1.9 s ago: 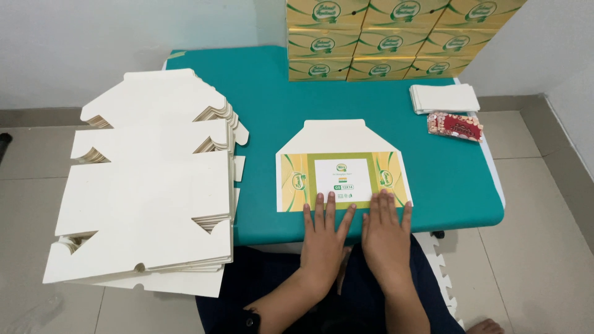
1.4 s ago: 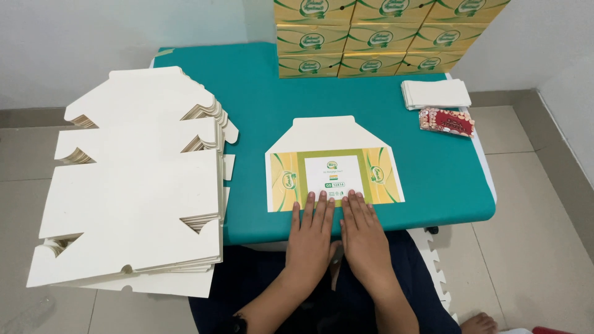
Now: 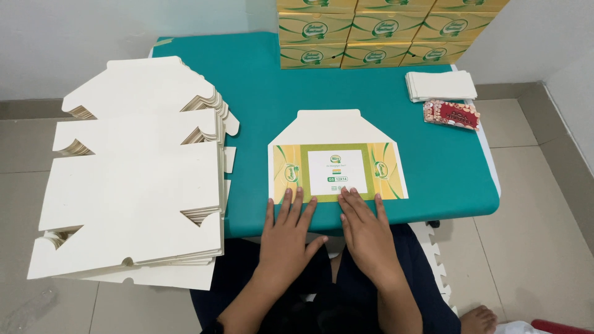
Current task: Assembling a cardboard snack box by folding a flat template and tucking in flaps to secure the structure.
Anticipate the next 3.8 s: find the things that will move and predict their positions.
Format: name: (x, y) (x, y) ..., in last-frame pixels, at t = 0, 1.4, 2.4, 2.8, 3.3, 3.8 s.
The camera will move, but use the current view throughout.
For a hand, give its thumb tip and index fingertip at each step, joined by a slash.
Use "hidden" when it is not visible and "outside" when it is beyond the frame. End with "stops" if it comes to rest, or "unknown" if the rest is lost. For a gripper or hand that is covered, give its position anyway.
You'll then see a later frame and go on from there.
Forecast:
yellow and white cardboard snack box template: (336, 160) (341, 161) (342, 161) (344, 160) (342, 157) (363, 142)
left hand: (326, 238)/(312, 198) (321, 205)/(298, 175) (336, 248)/(327, 207) (320, 245)/(298, 210) (318, 249)/(296, 209) (312, 257)/(299, 214)
right hand: (342, 219)/(341, 196) (348, 220)/(341, 198) (355, 222)/(348, 208) (360, 220)/(352, 205) (412, 157)/(429, 138) (435, 143)/(431, 136)

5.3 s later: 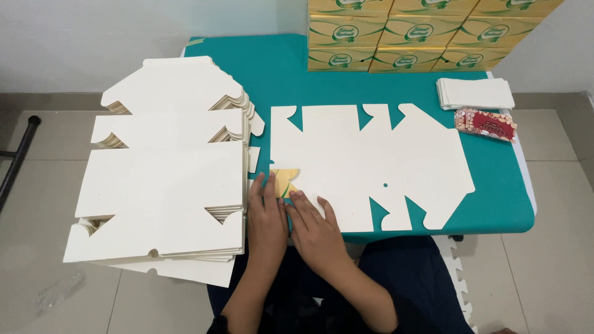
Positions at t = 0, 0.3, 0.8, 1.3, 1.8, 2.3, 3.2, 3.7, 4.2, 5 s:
left hand: (281, 202)/(270, 175) (290, 222)/(286, 195) (295, 222)/(287, 193) (301, 223)/(300, 195) (316, 225)/(296, 196) (312, 223)/(304, 193) (298, 223)/(302, 194) (312, 222)/(302, 193) (352, 255)/(343, 214) (387, 252)/(377, 198)
right hand: (293, 229)/(289, 202) (288, 228)/(290, 206) (294, 229)/(294, 207) (328, 234)/(329, 210) (345, 194)/(360, 179) (316, 217)/(315, 193) (330, 213)/(331, 197) (359, 211)/(363, 195) (355, 219)/(360, 198) (400, 196)/(416, 195)

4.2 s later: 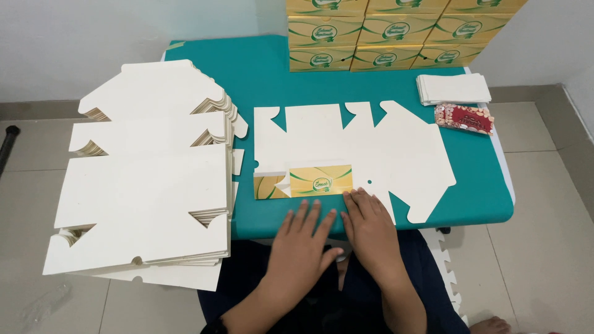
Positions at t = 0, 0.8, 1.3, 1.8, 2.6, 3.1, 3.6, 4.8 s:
left hand: (342, 249)/(331, 210) (377, 245)/(364, 192) (373, 234)/(362, 189) (373, 227)/(362, 188) (400, 231)/(388, 185) (400, 232)/(392, 186) (406, 230)/(395, 187) (384, 244)/(389, 205)
right hand: (343, 215)/(347, 193) (386, 189)/(402, 187) (373, 201)/(365, 189) (371, 200)/(364, 188) (412, 229)/(425, 200) (430, 200)/(454, 184) (414, 184)/(429, 179) (407, 243)/(402, 231)

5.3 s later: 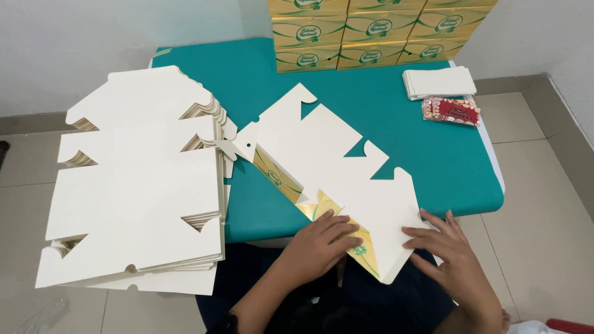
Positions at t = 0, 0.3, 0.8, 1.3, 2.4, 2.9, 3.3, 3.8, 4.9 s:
yellow and white cardboard snack box template: (334, 181) (347, 187) (349, 154) (348, 153) (348, 155) (346, 162) (353, 180) (350, 163) (352, 163)
left hand: (348, 252)/(357, 241) (349, 257)/(361, 250) (320, 244)/(320, 234) (319, 236)/(318, 229) (318, 238)/(317, 234) (294, 236)/(294, 230) (258, 218)/(252, 193) (264, 213)/(251, 187) (271, 208)/(268, 189)
right hand: (408, 263)/(405, 252) (413, 281)/(410, 273) (347, 245)/(347, 237) (345, 239)/(347, 230) (373, 232)/(373, 231) (365, 246)/(360, 233) (325, 263)/(322, 255) (283, 207)/(275, 189) (278, 199)/(271, 182)

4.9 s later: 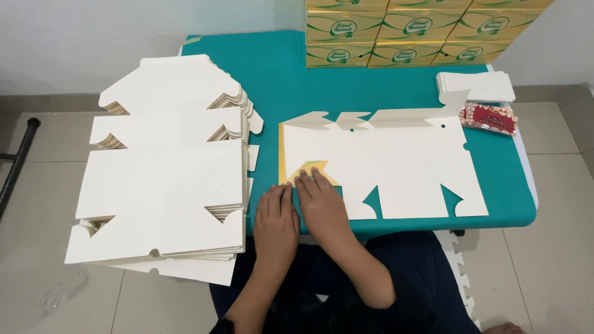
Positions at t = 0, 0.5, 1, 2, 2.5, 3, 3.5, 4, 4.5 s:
left hand: (292, 204)/(290, 184) (294, 206)/(289, 187) (296, 205)/(290, 187) (337, 219)/(339, 191) (341, 215)/(341, 188) (344, 216)/(345, 191) (348, 216)/(343, 192) (349, 217)/(341, 190) (363, 224)/(359, 191)
right hand: (299, 195)/(293, 178) (324, 207)/(315, 188) (318, 210)/(316, 188) (365, 218)/(362, 195) (371, 188)/(367, 182) (356, 199)/(348, 192) (361, 202)/(357, 191) (351, 216)/(348, 193) (365, 216)/(354, 195)

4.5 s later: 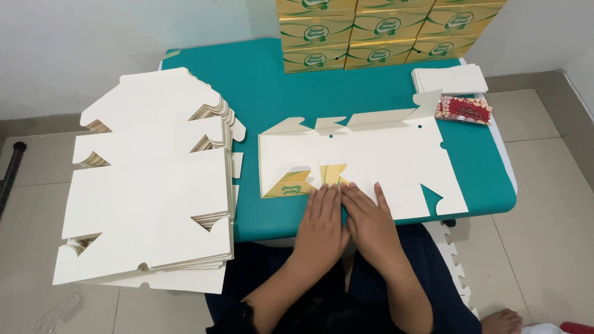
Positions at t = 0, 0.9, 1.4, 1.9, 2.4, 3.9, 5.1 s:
yellow and white cardboard snack box template: (358, 162) (359, 157) (358, 156) (358, 156) (358, 153) (351, 150) (339, 122)
left hand: (347, 222)/(342, 190) (357, 213)/(354, 185) (360, 212)/(358, 186) (359, 211)/(359, 185) (380, 216)/(382, 185) (413, 204)/(420, 175) (366, 155)/(370, 148)
right hand: (348, 215)/(337, 195) (393, 200)/(403, 190) (370, 189)/(370, 182) (405, 189)/(402, 185) (388, 195)/(382, 185) (433, 173)/(453, 164) (402, 152)/(404, 133)

